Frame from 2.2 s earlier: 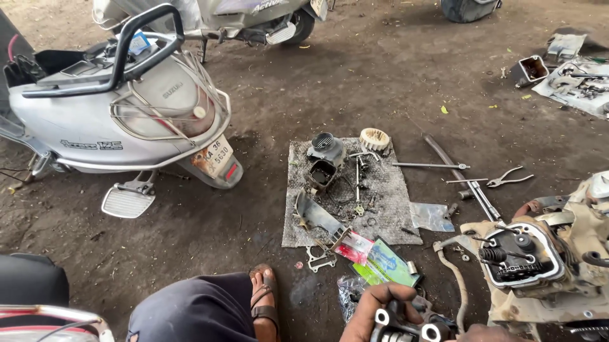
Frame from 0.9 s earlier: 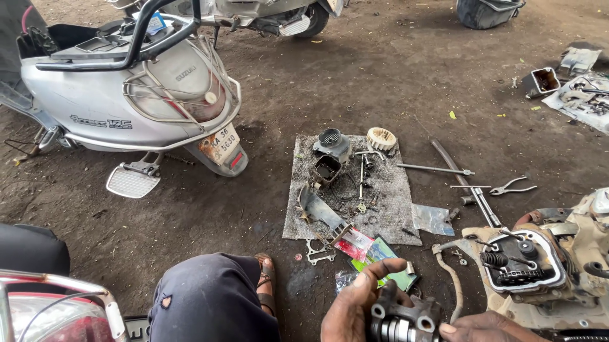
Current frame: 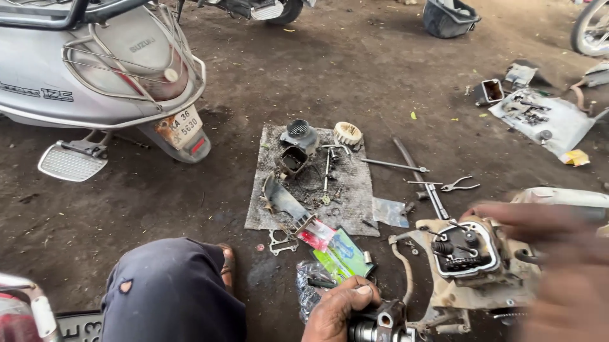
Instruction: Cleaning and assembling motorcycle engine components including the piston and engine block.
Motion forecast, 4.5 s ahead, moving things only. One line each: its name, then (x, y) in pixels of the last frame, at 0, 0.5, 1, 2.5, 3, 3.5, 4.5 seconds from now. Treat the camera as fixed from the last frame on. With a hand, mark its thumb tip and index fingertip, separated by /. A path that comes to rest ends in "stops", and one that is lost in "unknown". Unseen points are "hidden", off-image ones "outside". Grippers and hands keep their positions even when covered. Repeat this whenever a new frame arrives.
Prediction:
metal camshaft holder assembly: (383, 326) outside outside outside outside outside outside
left hand: (364, 291)/(375, 299) (376, 308)/(386, 319) (373, 307)/(389, 325) (369, 311)/(393, 336) (404, 337)/(410, 308) (387, 327)/(414, 306) (382, 326)/outside
right hand: (458, 245)/(448, 219) (511, 252)/(437, 221) (453, 339)/(425, 297) unknown

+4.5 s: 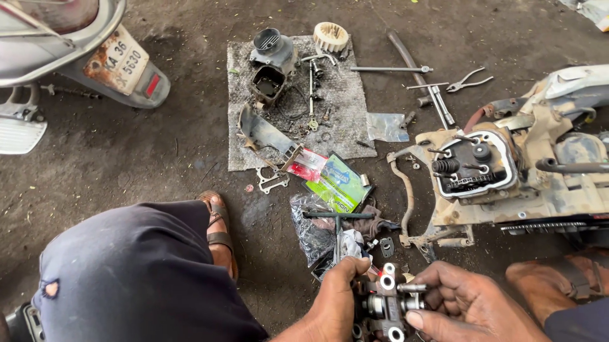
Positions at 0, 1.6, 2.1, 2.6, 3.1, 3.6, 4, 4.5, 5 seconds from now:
metal camshaft holder assembly: (385, 306) (330, 276) (283, 279) (245, 282) (247, 288) (248, 276) (270, 272) (271, 260) (274, 254)
small red cardboard parts box: (374, 273) (374, 273) (374, 273) (374, 273) (341, 274) (337, 215) (321, 206) (316, 185) (308, 185)
left hand: (364, 259)/(385, 279) (296, 222)/(344, 231) unknown
right hand: (417, 320)/(414, 296) (416, 260)/(413, 241) (339, 297)/(347, 280) (376, 296)/(359, 272) (360, 292)/(363, 269) (367, 213)/(357, 202) (386, 176)/(335, 163) (374, 175)/(356, 156) (359, 182)/(348, 166)

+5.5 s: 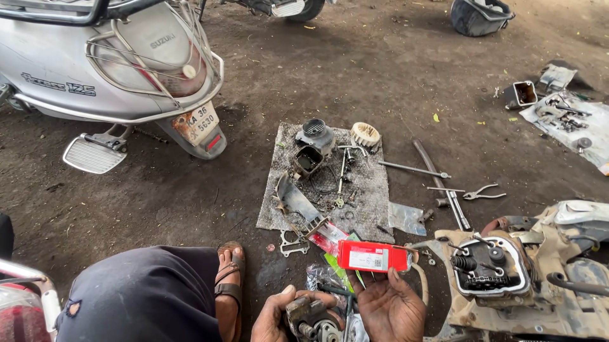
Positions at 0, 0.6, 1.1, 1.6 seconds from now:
small red cardboard parts box: (373, 257) (374, 262) (366, 267) (366, 270)
left hand: (290, 285)/(330, 298) (287, 290)/(329, 299) (280, 286)/(311, 293) (283, 283)/(313, 286)
right hand: (395, 268)/(387, 251) (392, 275)/(380, 257) (384, 278)/(370, 261) (383, 282)/(369, 265)

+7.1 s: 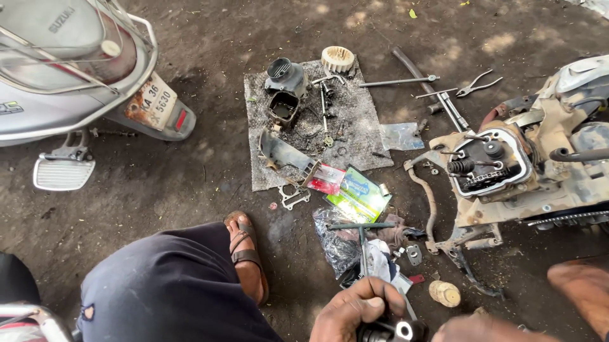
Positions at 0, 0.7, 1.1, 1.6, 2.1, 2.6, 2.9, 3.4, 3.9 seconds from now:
metal camshaft holder assembly: (390, 332) outside (391, 338) (385, 338) (386, 337) (380, 334) (319, 319) (315, 339) (292, 292)
left hand: (381, 304)/(401, 308) (363, 288)/(392, 297) (362, 285)/(389, 308) (355, 281)/(373, 298) (359, 283)/(380, 304) (350, 282)/(369, 298) (272, 263)/(309, 269) (249, 264)/(297, 272) (218, 235)/(265, 238)
right hand: outside outside outside/(425, 331) outside/(415, 327) outside/(420, 334) outside (472, 298)/(478, 290) (580, 337)/(574, 305) outside

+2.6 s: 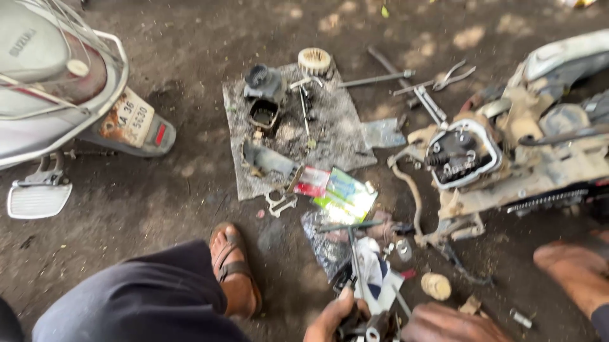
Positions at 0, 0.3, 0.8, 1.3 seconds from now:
metal camshaft holder assembly: (369, 330) (305, 319) (285, 338) (265, 294)
left hand: (337, 280)/(357, 295) (255, 268)/(293, 270) (218, 269)/(265, 273) (190, 244)/(236, 243)
right hand: outside/(416, 338) (455, 286)/(461, 278) (554, 315)/(548, 284) (594, 179)/(608, 130)

